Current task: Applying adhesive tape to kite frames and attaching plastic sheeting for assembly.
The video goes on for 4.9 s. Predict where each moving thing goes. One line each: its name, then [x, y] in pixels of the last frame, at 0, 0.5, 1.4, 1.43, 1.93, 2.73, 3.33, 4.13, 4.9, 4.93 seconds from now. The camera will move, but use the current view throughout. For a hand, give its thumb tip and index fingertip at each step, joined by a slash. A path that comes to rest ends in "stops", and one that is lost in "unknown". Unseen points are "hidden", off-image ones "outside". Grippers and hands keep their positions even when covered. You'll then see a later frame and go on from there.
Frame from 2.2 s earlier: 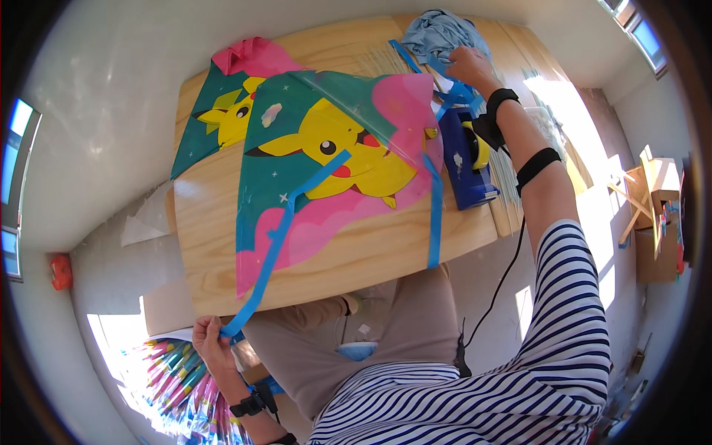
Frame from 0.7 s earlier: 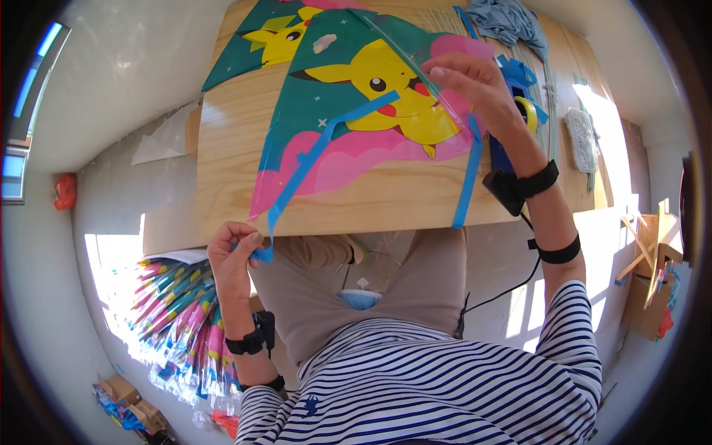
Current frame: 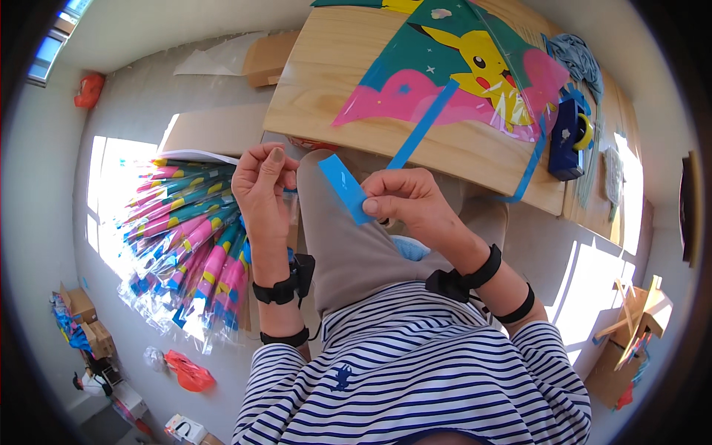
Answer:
blue ribbon strip: [396, 162] [350, 194] [344, 163] [344, 162] [353, 127] [356, 120] stops
left hand: [279, 149]/[286, 148] [353, 211]/[347, 186] [348, 146]/[348, 151] [348, 145]/[348, 151] [350, 140]/[345, 149] [349, 151]/[358, 128] stops
right hand: [367, 207]/[367, 210] [343, 173]/[340, 169] [350, 165]/[348, 166] [353, 166]/[351, 164] [369, 153]/[359, 129] [365, 148]/[361, 133] [363, 148]/[359, 129] [365, 150]/[359, 129] [374, 136]/[363, 119] [374, 137]/[363, 119]

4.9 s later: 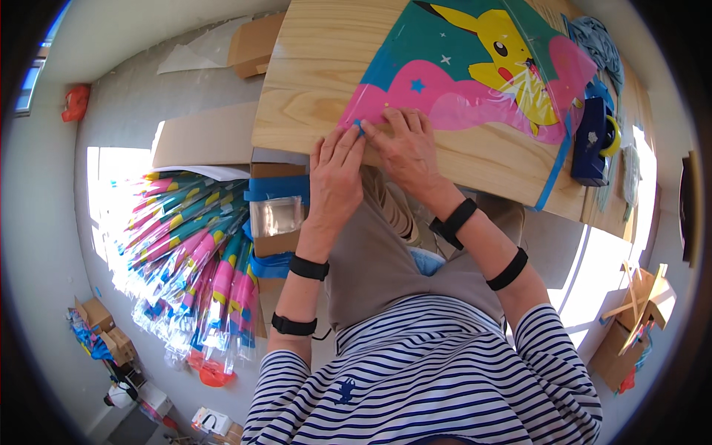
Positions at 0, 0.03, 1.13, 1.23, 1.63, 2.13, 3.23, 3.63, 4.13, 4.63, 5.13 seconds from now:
blue ribbon strip: [359, 127] [359, 127] [358, 125] [358, 126] [355, 126] [351, 125] [344, 120] [344, 121] [344, 121] [352, 122] [357, 127]
piece of clear tape: hidden hidden hidden hidden hidden hidden [590, 169] [584, 182] [582, 181] [586, 177] [369, 104]
right hand: [383, 144]/[369, 124] [383, 144]/[369, 124] [381, 146]/[376, 120] [382, 146]/[372, 121] [383, 147]/[367, 125] [481, 136]/[489, 119] [592, 177]/[588, 176] [588, 192]/[579, 186] [586, 181]/[583, 182] [580, 175]/[580, 175] [386, 112]/[389, 107]

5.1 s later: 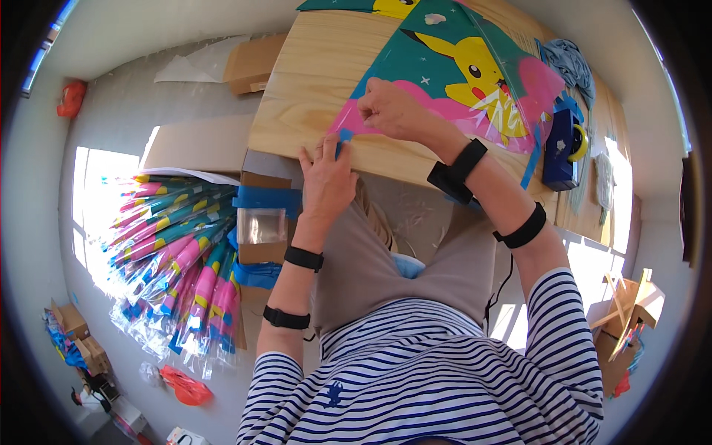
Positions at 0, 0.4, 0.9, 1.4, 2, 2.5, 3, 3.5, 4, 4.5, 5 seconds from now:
Pikachu kite sheet: [458, 78] [458, 78] [458, 78] [458, 78] [458, 78] [458, 78] [459, 82] [450, 79] [433, 66] stops
blue ribbon strip: [344, 138] [349, 138] [349, 137] [345, 140] [346, 139] [341, 136] [337, 138] [297, 143] [272, 122] [272, 111] [280, 113]
piece of clear tape: [356, 116] [345, 126] [345, 128] [346, 129] [348, 126] hidden hidden hidden hidden hidden hidden
left hand: [353, 175]/[347, 144] [354, 175]/[348, 145] [352, 171]/[348, 144] [354, 176]/[349, 142] [355, 177]/[349, 142] [351, 178]/[347, 145] [357, 155]/[348, 123] [389, 130]/[382, 100] [409, 110]/[398, 82] [404, 102]/[386, 72] [296, 138]/[285, 122]
right hand: [371, 123]/[374, 119] [355, 123]/[357, 123] [355, 123]/[355, 124] [354, 123]/[352, 120] [351, 123]/[362, 111] [361, 113]/[367, 107] [507, 135]/[513, 121] [489, 148]/[497, 143] [502, 134]/[509, 131] [484, 142]/[489, 126] [458, 175]/[457, 144]

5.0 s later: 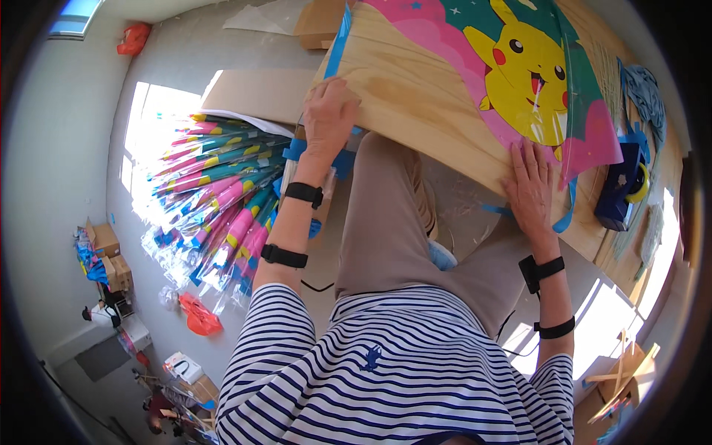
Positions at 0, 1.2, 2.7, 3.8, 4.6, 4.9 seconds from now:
bunch of blue ribbons: [296, 151] [313, 215] [294, 213] stops
left hand: [354, 102]/[344, 84] [312, 240]/[312, 236] [291, 242]/[287, 232] [292, 237]/[287, 232] stops
right hand: [512, 177]/[518, 145] [309, 232]/[307, 223] [298, 239]/[298, 239] [299, 227]/[302, 234] stops

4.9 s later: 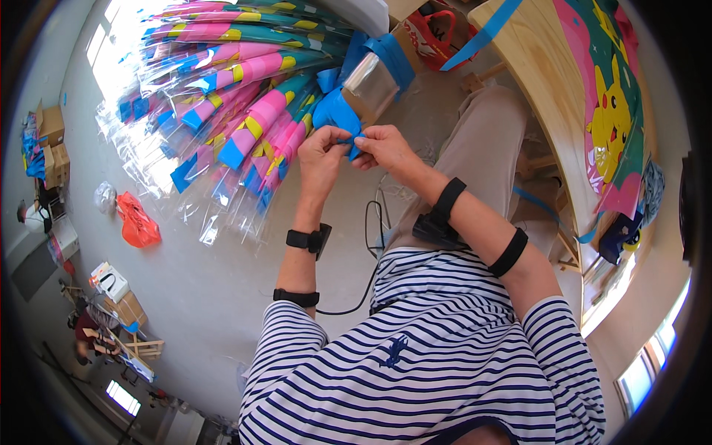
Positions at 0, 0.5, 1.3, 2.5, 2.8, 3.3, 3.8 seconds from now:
left hand: [346, 145]/[347, 136] [346, 143]/[345, 135] [350, 143]/[348, 136] [352, 142]/[349, 136] [350, 142]/[352, 137] [353, 144]/[355, 138] [333, 131]/[333, 127]

